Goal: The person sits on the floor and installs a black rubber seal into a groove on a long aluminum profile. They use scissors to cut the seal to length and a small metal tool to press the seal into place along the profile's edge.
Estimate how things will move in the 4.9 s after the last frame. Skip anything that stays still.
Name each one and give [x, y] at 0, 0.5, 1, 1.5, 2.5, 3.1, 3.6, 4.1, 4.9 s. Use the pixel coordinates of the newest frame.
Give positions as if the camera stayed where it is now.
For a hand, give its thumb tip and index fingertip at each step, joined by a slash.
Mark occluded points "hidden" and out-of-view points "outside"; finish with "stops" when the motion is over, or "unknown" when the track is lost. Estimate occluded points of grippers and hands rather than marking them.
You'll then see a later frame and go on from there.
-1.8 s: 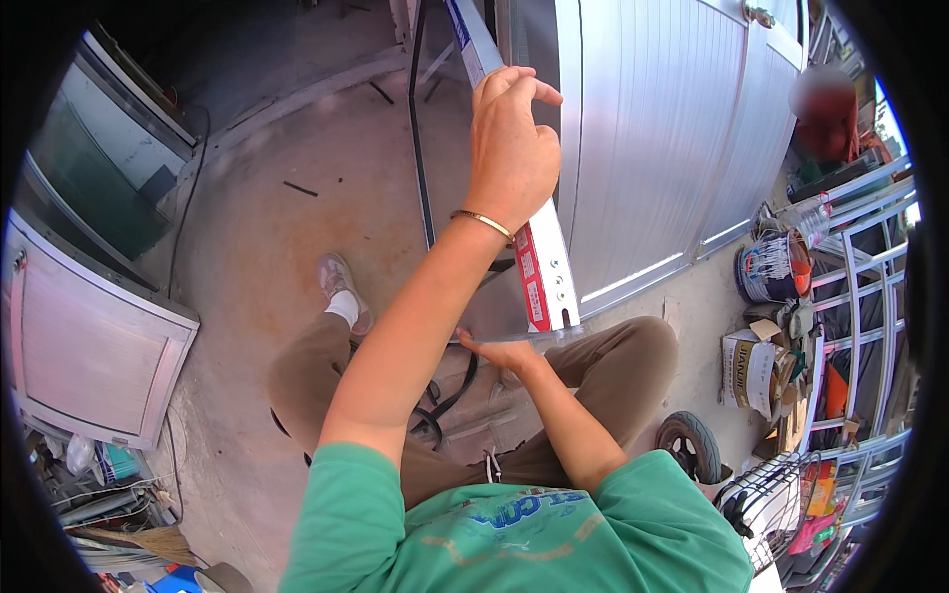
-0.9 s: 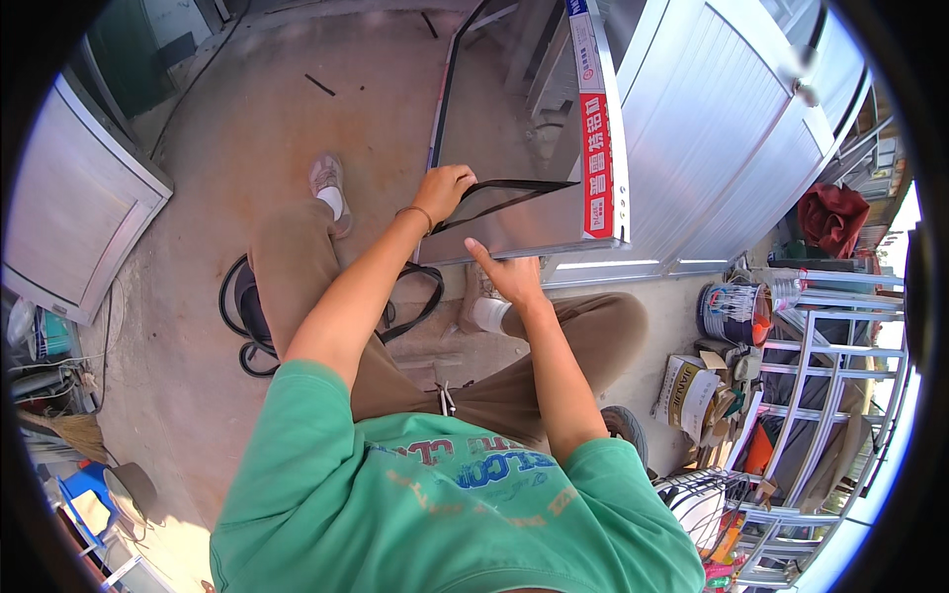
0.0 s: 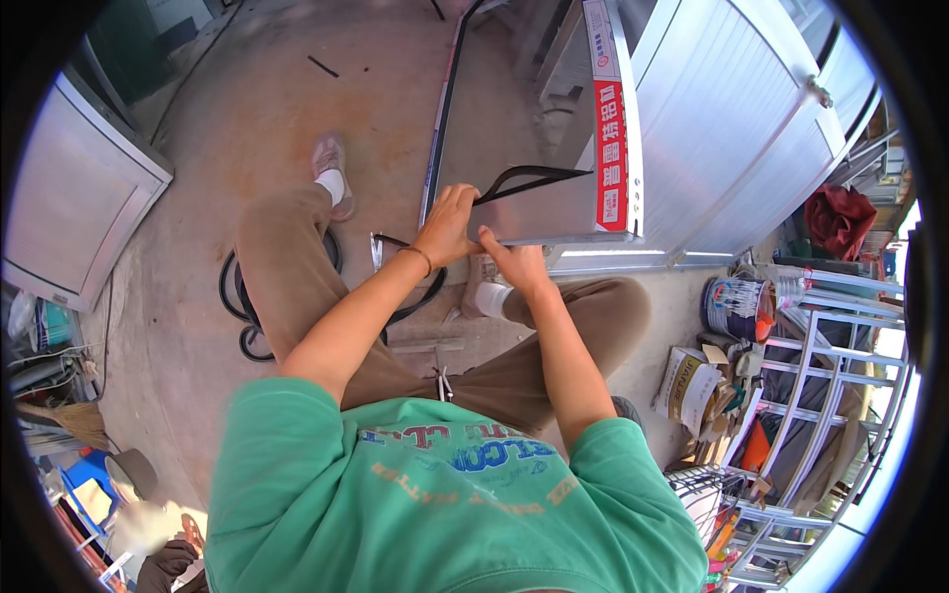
aluminum window frame with red label: [531, 122] [537, 125] [531, 110] [528, 108] [556, 94] [546, 89] [544, 86] [547, 110] [538, 126]
black rubber seal strip: [519, 172] [525, 175] [534, 169] [538, 171] [493, 189] [483, 185] [490, 180] [519, 176] [540, 180]
left hand: [482, 240]/[478, 194] [484, 242]/[481, 201] [515, 163]/[512, 164] [512, 176]/[503, 177] [484, 227]/[494, 189] [470, 189]/[473, 184] [482, 241]/[482, 190] [495, 238]/[493, 191] [505, 233]/[501, 194]
right hand: [482, 229]/[491, 219] [482, 234]/[493, 227] [543, 204]/[546, 191] [535, 193]/[538, 181] [490, 220]/[514, 198] [466, 228]/[487, 195] [468, 224]/[490, 196] [482, 222]/[506, 200] [492, 224]/[508, 209]

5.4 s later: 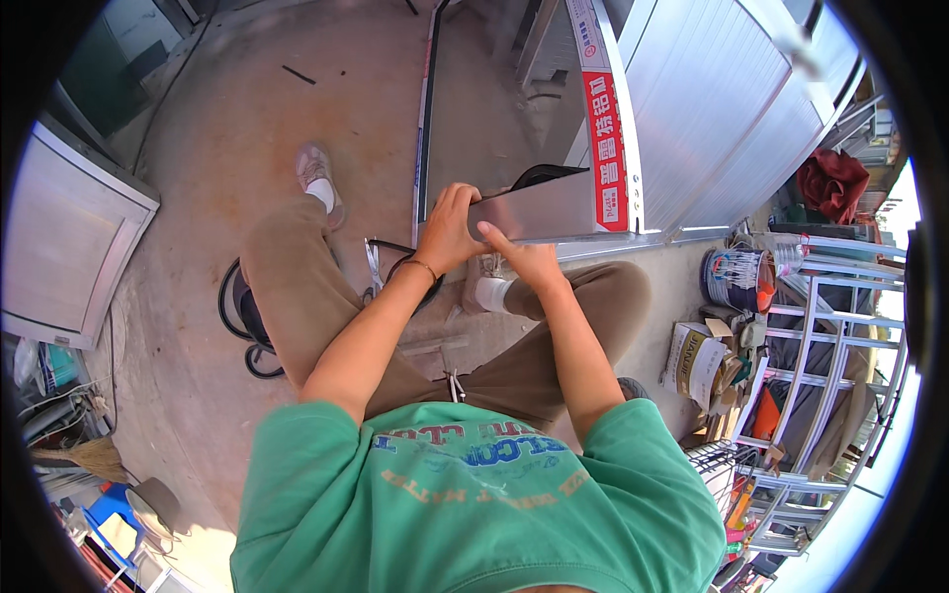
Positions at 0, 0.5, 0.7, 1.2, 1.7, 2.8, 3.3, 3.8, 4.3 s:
aluminum window frame with red label: [522, 119] [521, 116] [521, 119] [521, 107] [523, 107] [523, 103] [523, 102] [522, 76] [536, 46]
black rubber seal strip: [531, 175] [530, 172] [528, 173] [555, 167] [559, 168] [557, 165] [536, 170] [538, 171] [526, 171]
left hand: [492, 237]/[477, 199] [488, 239]/[469, 194] [454, 231]/[457, 191] [539, 170]/[542, 161] [544, 174]/[543, 163] [564, 219]/[563, 163] [551, 237]/[524, 172] [552, 246]/[526, 173] [684, 147]/[619, 139]
right hand: [481, 223]/[494, 208] [475, 227]/[486, 207] [465, 235]/[481, 211] [523, 235]/[542, 203] [538, 236]/[569, 147] [535, 220]/[558, 171] [578, 247]/[570, 163] [548, 178]/[541, 165] [551, 167]/[549, 164]

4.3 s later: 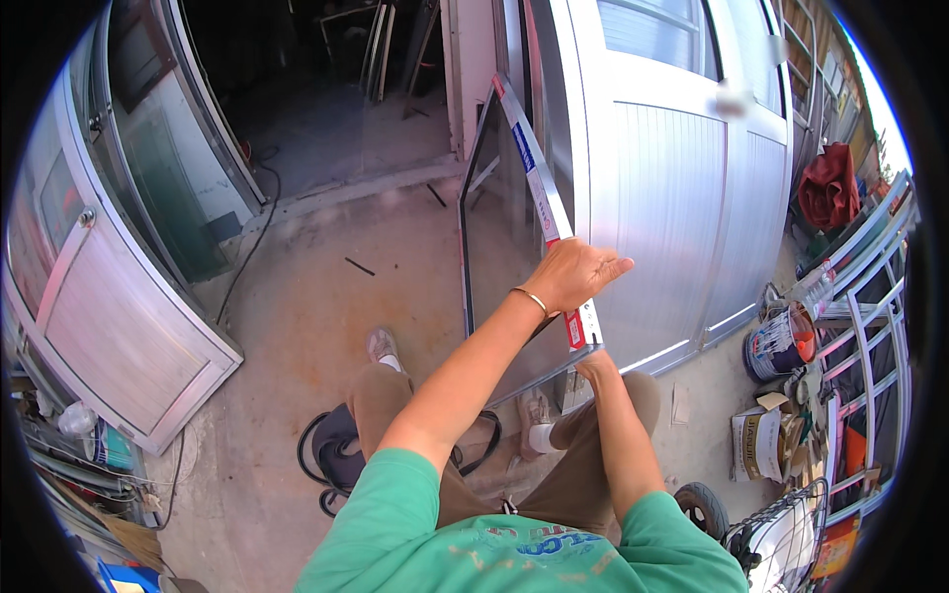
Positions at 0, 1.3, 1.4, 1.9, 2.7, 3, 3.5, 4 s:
aluminum window frame with red label: [519, 230] [416, 295] [413, 294] [421, 293] [437, 292] [445, 289] stops
black rubber seal strip: [541, 328] [387, 339] [390, 339] [398, 342] [418, 348] [422, 350] [428, 361] [436, 367]
left hand: [630, 265]/[589, 280] [317, 252]/[388, 252] [332, 247]/[392, 251] [357, 243]/[407, 249] [377, 238]/[424, 244] [390, 239]/[437, 247] [379, 237]/[426, 243] [392, 235]/[438, 243]
right hand: [559, 319]/[558, 317] [404, 339]/[402, 333] [402, 353]/[406, 336] [392, 391]/[418, 337] [415, 392]/[437, 341] [421, 395]/[444, 347] [485, 374]/[478, 356] [468, 392]/[465, 380]

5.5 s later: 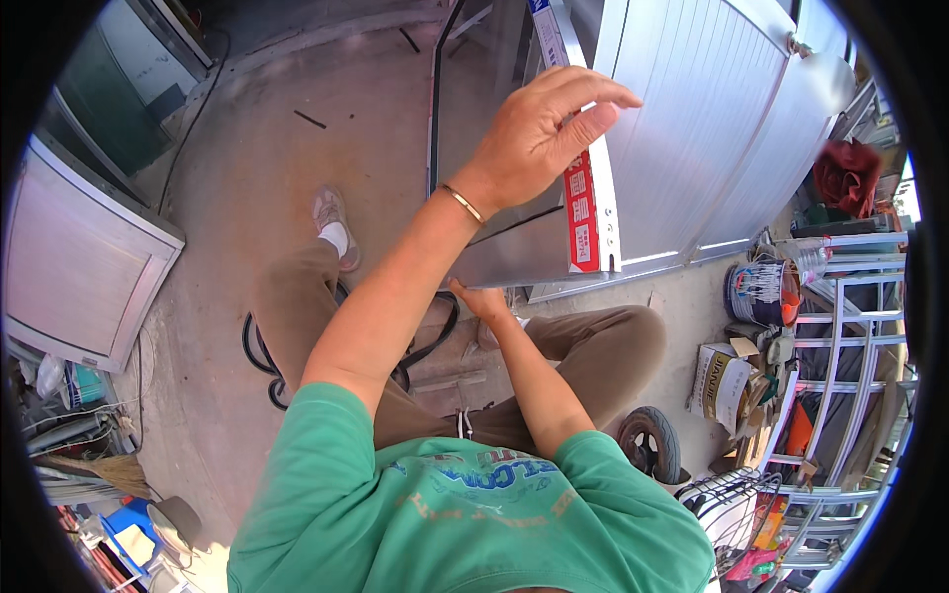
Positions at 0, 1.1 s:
aluminum window frame with red label: [519, 185] [545, 177]
left hand: [602, 111]/[614, 109] [454, 263]/[454, 248]

